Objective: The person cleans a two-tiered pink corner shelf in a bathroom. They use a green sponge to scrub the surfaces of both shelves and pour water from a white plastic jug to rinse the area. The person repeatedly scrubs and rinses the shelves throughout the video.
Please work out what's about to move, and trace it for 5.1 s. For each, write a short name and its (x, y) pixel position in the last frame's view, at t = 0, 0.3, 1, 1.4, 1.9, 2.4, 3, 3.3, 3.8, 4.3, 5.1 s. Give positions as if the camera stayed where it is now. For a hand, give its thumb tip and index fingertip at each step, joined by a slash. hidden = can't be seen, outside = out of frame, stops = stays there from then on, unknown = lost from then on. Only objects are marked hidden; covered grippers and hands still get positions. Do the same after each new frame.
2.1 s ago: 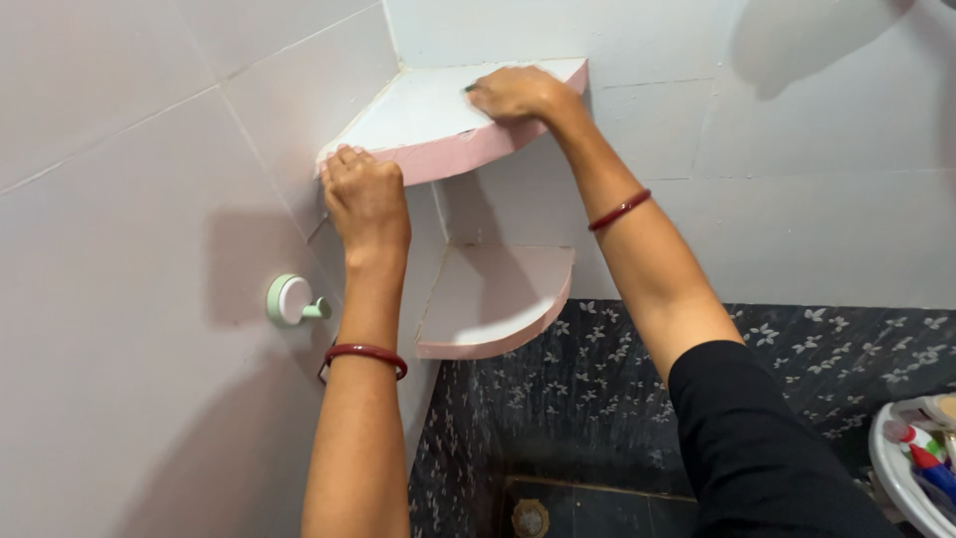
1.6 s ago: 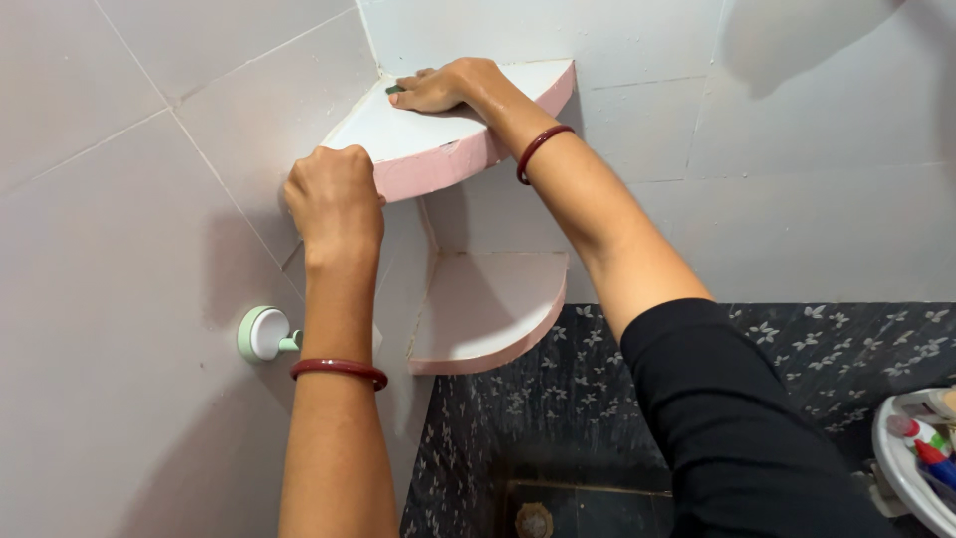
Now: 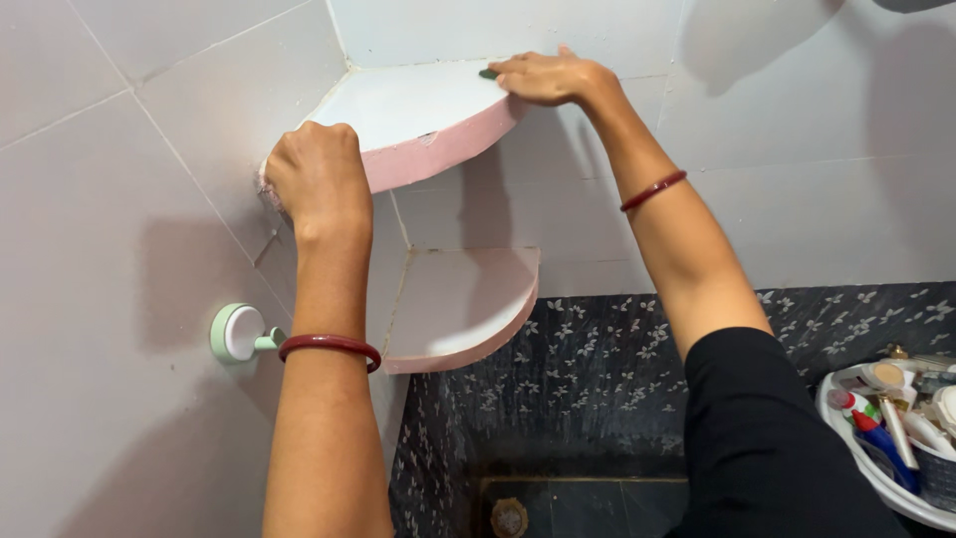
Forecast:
green scrub sponge: (491, 75) (378, 112) (320, 111) (485, 78) (516, 109) (526, 86) (502, 112) (338, 177) (415, 312) (482, 271) (498, 271)
left hand: (317, 173)/(328, 170) (322, 170)/(331, 165) (318, 171)/(326, 164) (317, 180)/(327, 171) (307, 178)/(315, 171) (333, 199)/(303, 188) (286, 205)/(300, 205) (280, 196)/(287, 198) (275, 206)/(291, 205) (295, 205)/(305, 197) (295, 202)/(309, 196)
right hand: (496, 81)/(485, 65) (400, 113)/(383, 101) (337, 119)/(324, 106) (494, 82)/(489, 73) (511, 131)/(524, 98) (518, 112)/(531, 74) (474, 152)/(480, 102) (342, 206)/(306, 194) (415, 321)/(399, 314) (466, 291)/(463, 274) (473, 288)/(477, 268)

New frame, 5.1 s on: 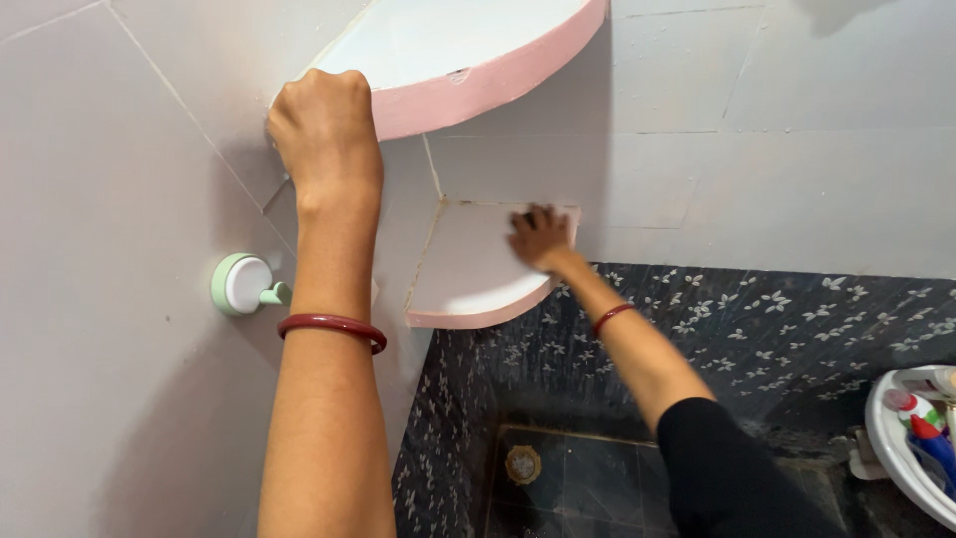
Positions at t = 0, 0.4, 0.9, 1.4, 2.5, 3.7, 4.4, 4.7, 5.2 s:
green scrub sponge: (530, 221) (434, 261) (485, 225) (571, 239) (518, 257) (495, 299) (478, 301) (537, 285) (481, 318)
left hand: (320, 127)/(335, 121) (319, 125)/(337, 114) (321, 116)/(339, 107) (319, 114)/(333, 105) (321, 118)/(335, 114) (425, 332)/(423, 298) (422, 315)/(423, 296) (440, 311)/(444, 312) (446, 306)/(446, 308)
right hand: (502, 237)/(507, 217) (427, 272)/(424, 248) (480, 236)/(479, 218) (566, 251)/(570, 240) (491, 270)/(507, 243) (490, 325)/(471, 302) (470, 320)/(454, 294) (532, 301)/(527, 267) (484, 330)/(478, 302)

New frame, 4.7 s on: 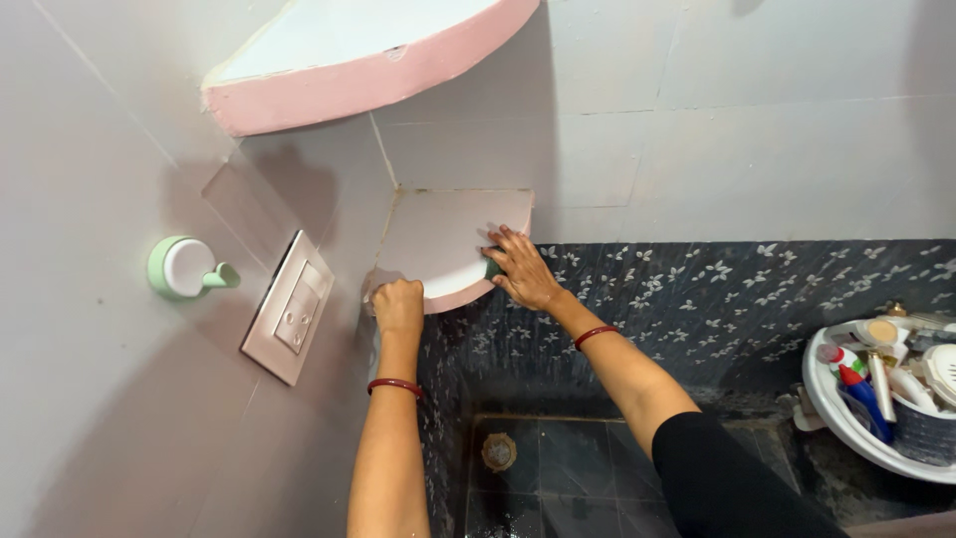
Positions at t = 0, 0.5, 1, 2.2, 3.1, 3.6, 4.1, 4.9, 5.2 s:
green scrub sponge: (494, 265) (442, 299) (489, 227) (461, 220) (397, 241) (392, 248) (402, 202) (527, 37) (338, 47)
right hand: (491, 280)/(484, 248) (446, 310)/(438, 283) (476, 228)/(491, 215) (452, 234)/(451, 220) (393, 258)/(391, 240) (396, 262)/(386, 247) (406, 214)/(397, 204) (541, 70)/(530, 33) (373, 94)/(317, 62)

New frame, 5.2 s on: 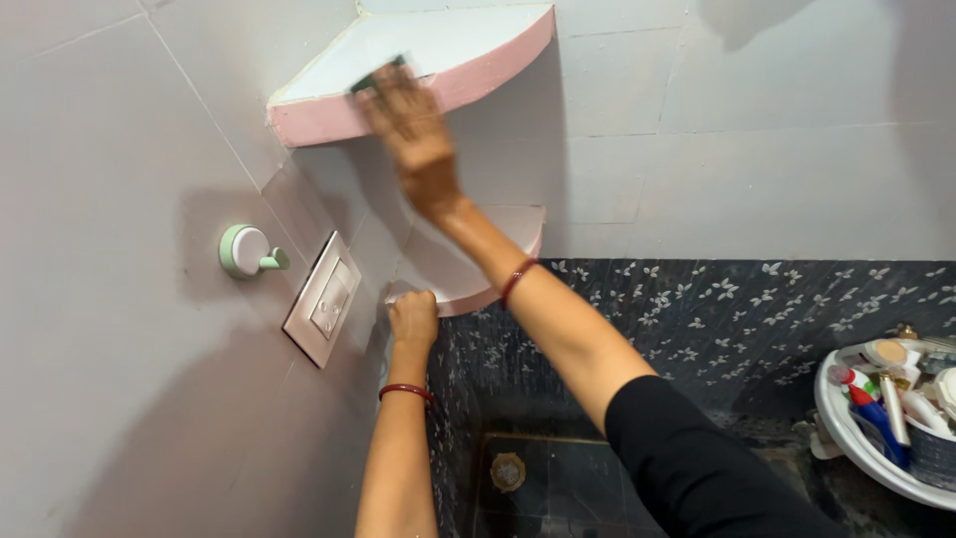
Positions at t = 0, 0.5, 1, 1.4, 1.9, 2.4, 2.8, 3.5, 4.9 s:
green scrub sponge: (381, 79) (494, 57) (363, 77) (425, 57) (401, 37) (338, 63) (317, 87) (372, 36) (508, 27)
left hand: (434, 305)/(427, 304) (394, 205)/(375, 169) (327, 152)/(300, 103) (324, 131)/(321, 112) (325, 131)/(330, 124) (325, 130)/(322, 127) (326, 135)/(313, 112) (328, 143)/(322, 128) (330, 142)/(331, 138)
right hand: (407, 118)/(363, 91) (502, 66)/(482, 42) (380, 74)/(375, 71) (418, 55)/(422, 53) (391, 49)/(388, 36) (345, 78)/(327, 69) (340, 89)/(315, 80) (367, 48)/(367, 38) (512, 35)/(505, 27)

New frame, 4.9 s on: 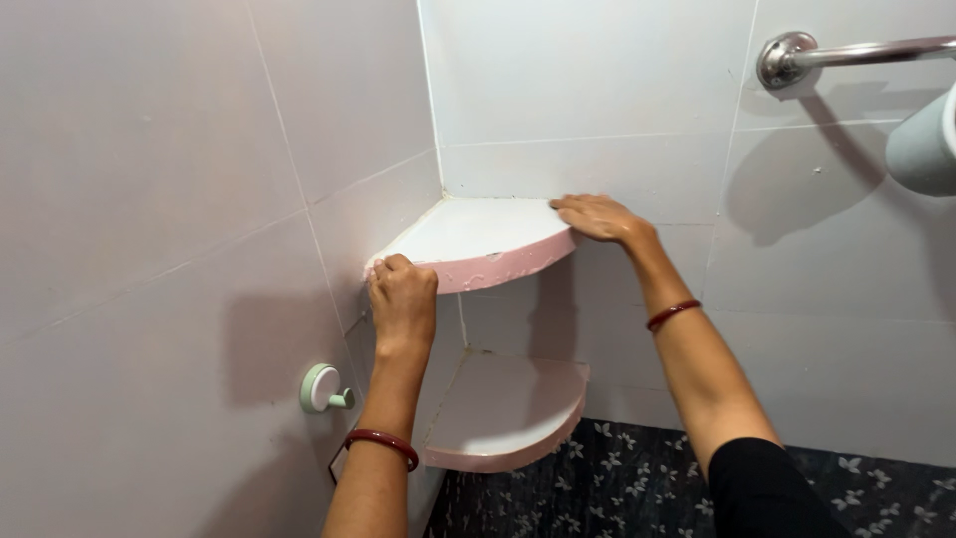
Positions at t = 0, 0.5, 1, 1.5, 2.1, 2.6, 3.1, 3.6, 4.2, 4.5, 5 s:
green scrub sponge: (557, 205) (416, 245) (486, 224) (528, 247) (497, 266) (510, 249) (591, 235) (548, 257) (489, 286) hidden hidden
left hand: (404, 288)/(405, 284) (408, 277)/(401, 261) (410, 282)/(406, 272) (401, 281)/(402, 275) stops
right hand: (560, 212)/(555, 203) (431, 257)/(413, 241) (495, 232)/(479, 220) (516, 268)/(523, 234) (477, 285)/(474, 263) (494, 270)/(489, 243) (590, 242)/(582, 224) (561, 237)/(541, 221) (508, 257)/(475, 242) (469, 258)/(457, 251) (426, 303)/(436, 295)

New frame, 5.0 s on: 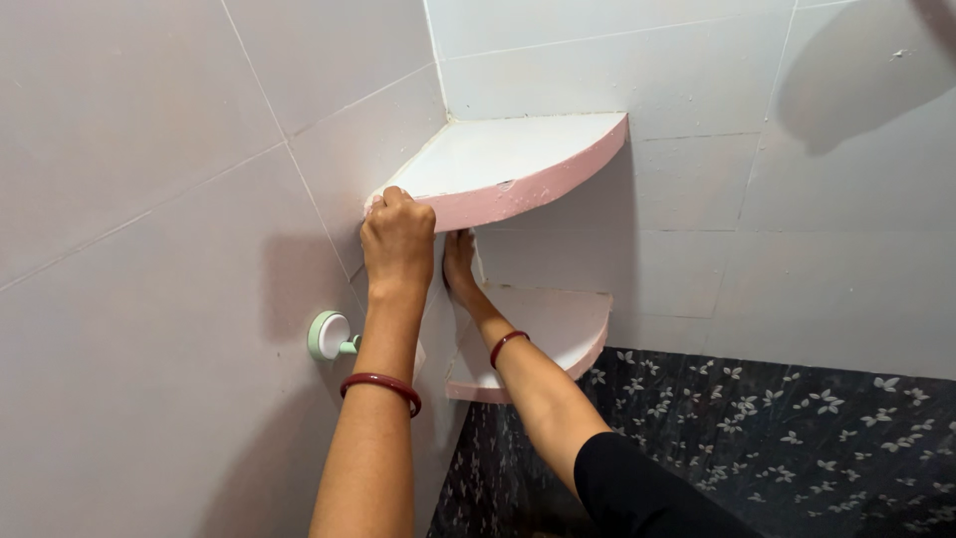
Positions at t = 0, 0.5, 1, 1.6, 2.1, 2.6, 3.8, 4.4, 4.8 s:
green scrub sponge: hidden hidden (461, 349) (483, 335) (570, 314) (552, 143) (558, 131) (553, 131) (470, 153)
left hand: (400, 221)/(403, 217) (400, 221)/(402, 217) (396, 218)/(399, 215) (407, 225)/(399, 216) (398, 220)/(401, 215) (406, 221)/(408, 215) (399, 222)/(402, 220) (412, 222)/(402, 210) (427, 222)/(406, 202)
right hand: (436, 243)/(446, 234) (459, 272)/(468, 265) (463, 371)/(454, 345) (497, 330)/(480, 316) (584, 321)/(564, 298) (556, 162)/(560, 125) (553, 122)/(562, 137) (547, 141)/(540, 131) (474, 164)/(468, 148)

